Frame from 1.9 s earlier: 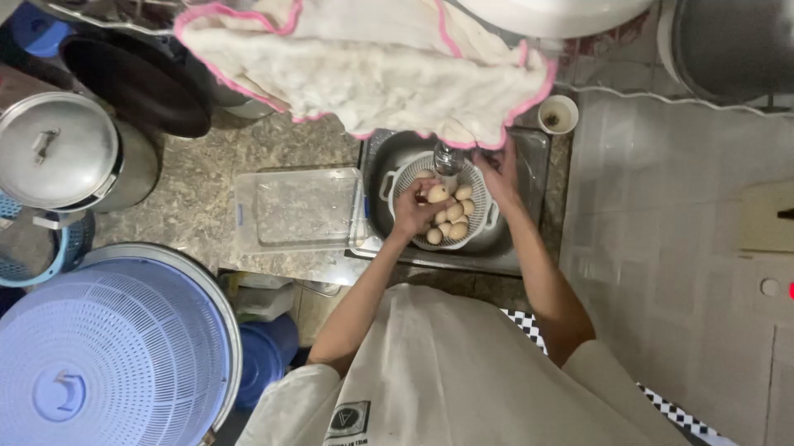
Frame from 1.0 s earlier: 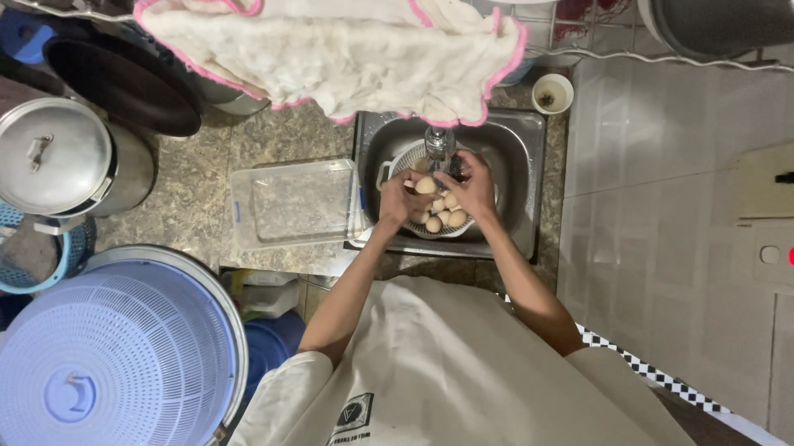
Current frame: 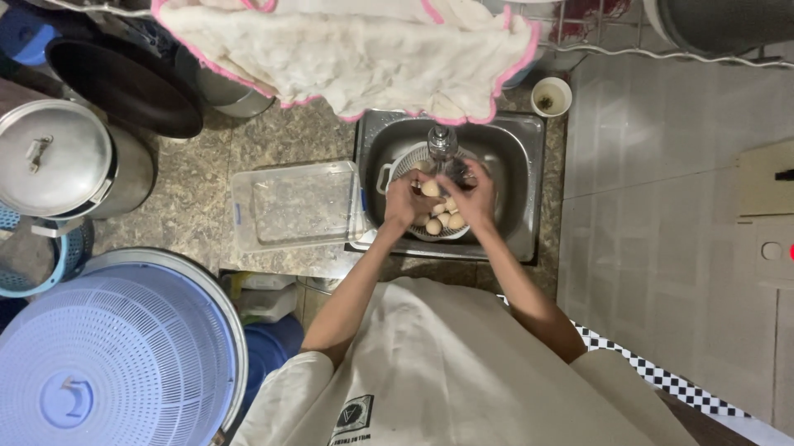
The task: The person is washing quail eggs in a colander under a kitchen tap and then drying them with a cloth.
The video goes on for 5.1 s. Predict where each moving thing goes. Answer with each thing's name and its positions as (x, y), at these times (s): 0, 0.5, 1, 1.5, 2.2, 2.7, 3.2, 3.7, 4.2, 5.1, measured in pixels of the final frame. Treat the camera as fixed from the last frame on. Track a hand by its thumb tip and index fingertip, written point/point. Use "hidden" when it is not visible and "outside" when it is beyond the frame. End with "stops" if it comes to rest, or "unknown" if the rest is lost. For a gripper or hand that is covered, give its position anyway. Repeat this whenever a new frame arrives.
small beige egg: (431, 188) (428, 184) (427, 182) (424, 172) (429, 175) stops
dark steel wool scrubber: (457, 172) (453, 171) (455, 172) (449, 190) (457, 180) (463, 167) (453, 173) (456, 171) (456, 171) (461, 165)
left hand: (441, 201)/(429, 184) (441, 196)/(427, 180) (436, 192)/(426, 175) (424, 185)/(420, 162) (437, 188)/(427, 170) (445, 192)/(434, 172) (438, 191)/(424, 172) stops
right hand: (439, 177)/(456, 157) (435, 179)/(454, 158) (441, 175)/(458, 155) (438, 202)/(442, 179) (441, 184)/(451, 164) (446, 169)/(458, 148) (436, 179)/(445, 157) (439, 174)/(445, 155) stops

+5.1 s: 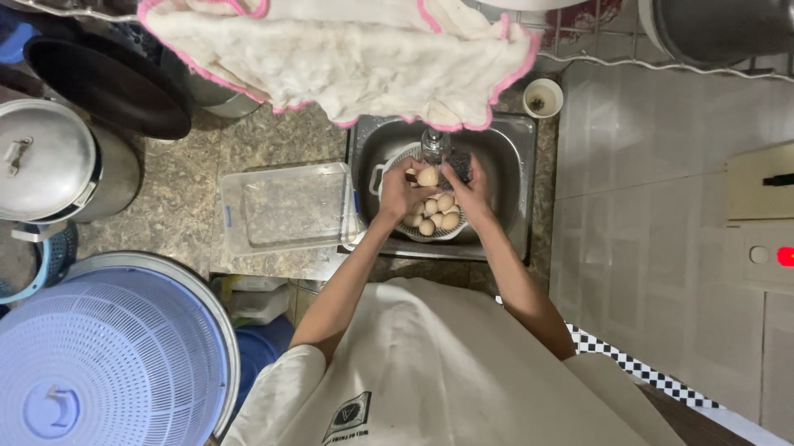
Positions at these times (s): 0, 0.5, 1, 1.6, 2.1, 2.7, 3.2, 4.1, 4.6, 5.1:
small beige egg: (428, 177) (428, 177) (425, 175) (429, 177) (432, 179) (429, 172) (433, 178) (432, 185) (442, 187) (440, 170)
dark steel wool scrubber: (458, 167) (457, 166) (455, 167) (458, 165) (457, 159) (455, 168) (455, 170) (456, 170) (467, 165) (474, 172)
left hand: (437, 190)/(424, 173) (438, 189)/(425, 174) (436, 188)/(424, 168) (442, 191)/(427, 173) (442, 191)/(431, 173) (443, 185)/(430, 165) (444, 189)/(430, 174) (442, 199)/(430, 180) (452, 202)/(439, 180) (451, 181)/(448, 160)
right hand: (438, 171)/(446, 155) (442, 164)/(453, 149) (439, 166)/(447, 154) (435, 168)/(442, 156) (439, 164)/(446, 154) (442, 174)/(449, 161) (438, 180)/(446, 165) (437, 177)/(445, 163) (447, 165)/(454, 156) (488, 158)/(480, 153)

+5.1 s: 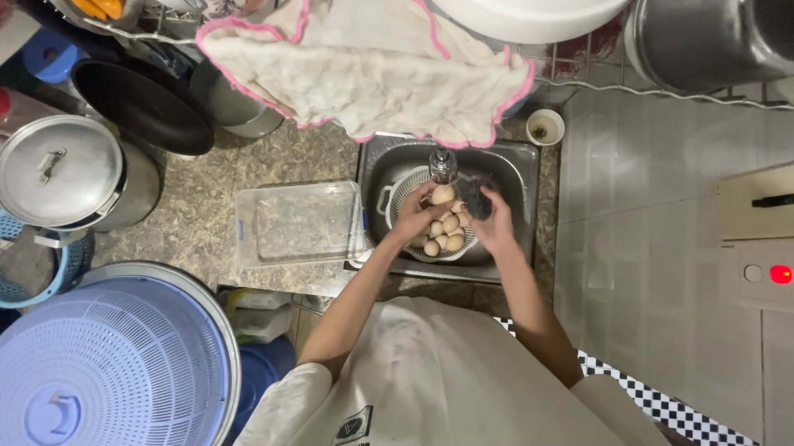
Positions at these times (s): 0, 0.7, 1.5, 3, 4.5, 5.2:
small beige egg: (442, 195) (433, 203) (426, 203) (428, 199) stops
dark steel wool scrubber: (474, 198) (461, 205) (452, 205) (463, 201) (451, 200) (453, 199)
left hand: (452, 205)/(449, 186) (442, 214)/(440, 190) (434, 214)/(430, 187) (444, 211)/(433, 188) (434, 206)/(434, 183) (437, 211)/(439, 183)
right hand: (488, 185)/(480, 181) (448, 207)/(449, 191) (443, 198)/(443, 193) (443, 201)/(449, 191) (433, 192)/(435, 184) (434, 193)/(434, 183)

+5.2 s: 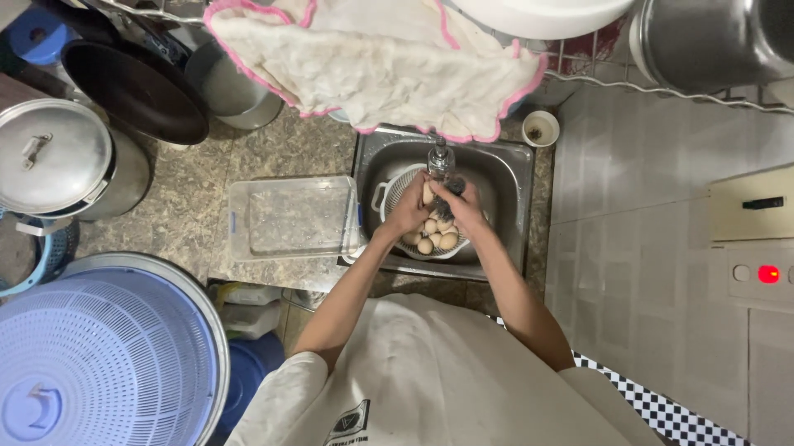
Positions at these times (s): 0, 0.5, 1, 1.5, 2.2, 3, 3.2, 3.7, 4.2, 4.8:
right hand: (431, 187)/(431, 177) (436, 184)/(435, 180) (439, 182)/(437, 179) (431, 190)/(428, 177) (436, 186)/(442, 189) (436, 189)/(441, 188) (431, 192)/(432, 190) (437, 185)/(442, 184) (447, 177)/(448, 176) (440, 194)/(440, 185)

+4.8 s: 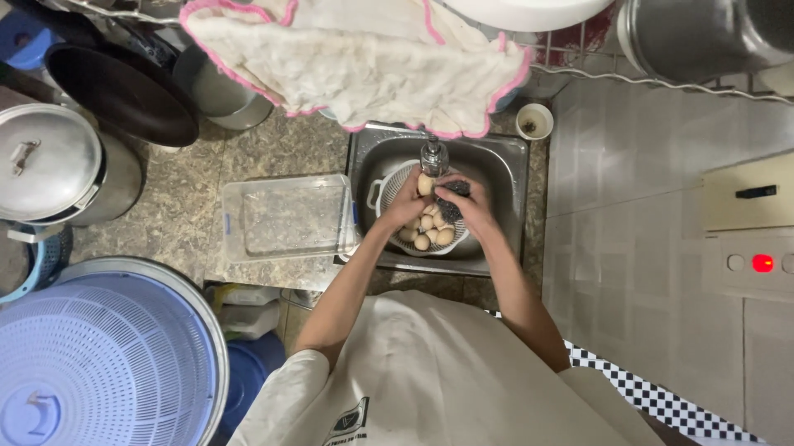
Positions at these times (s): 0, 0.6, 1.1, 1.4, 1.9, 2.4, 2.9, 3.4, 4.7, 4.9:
right hand: (438, 192)/(438, 183) (439, 182)/(442, 179) (432, 189)/(436, 188) (432, 184)/(435, 179) (435, 182)/(438, 179) (429, 181)/(432, 178) (433, 180)/(432, 181) (435, 190)/(435, 184) (451, 109)/(457, 100) (465, 111)/(458, 107)

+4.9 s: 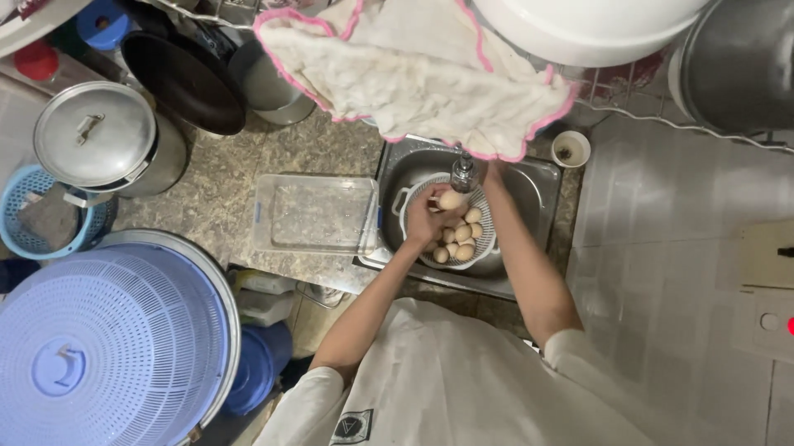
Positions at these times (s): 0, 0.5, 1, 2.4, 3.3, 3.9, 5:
left hand: (461, 211)/(448, 189) (459, 213)/(451, 187) (460, 216)/(454, 189) (439, 201)/(450, 199) (439, 191)/(456, 199) (433, 188)/(451, 205) (427, 185)/(447, 192)
right hand: (492, 138)/(485, 134) (468, 192)/(454, 189) (460, 201)/(451, 197) (453, 193)/(448, 195) (443, 212)/(447, 192) (449, 198)/(451, 206) (427, 206)/(433, 197)

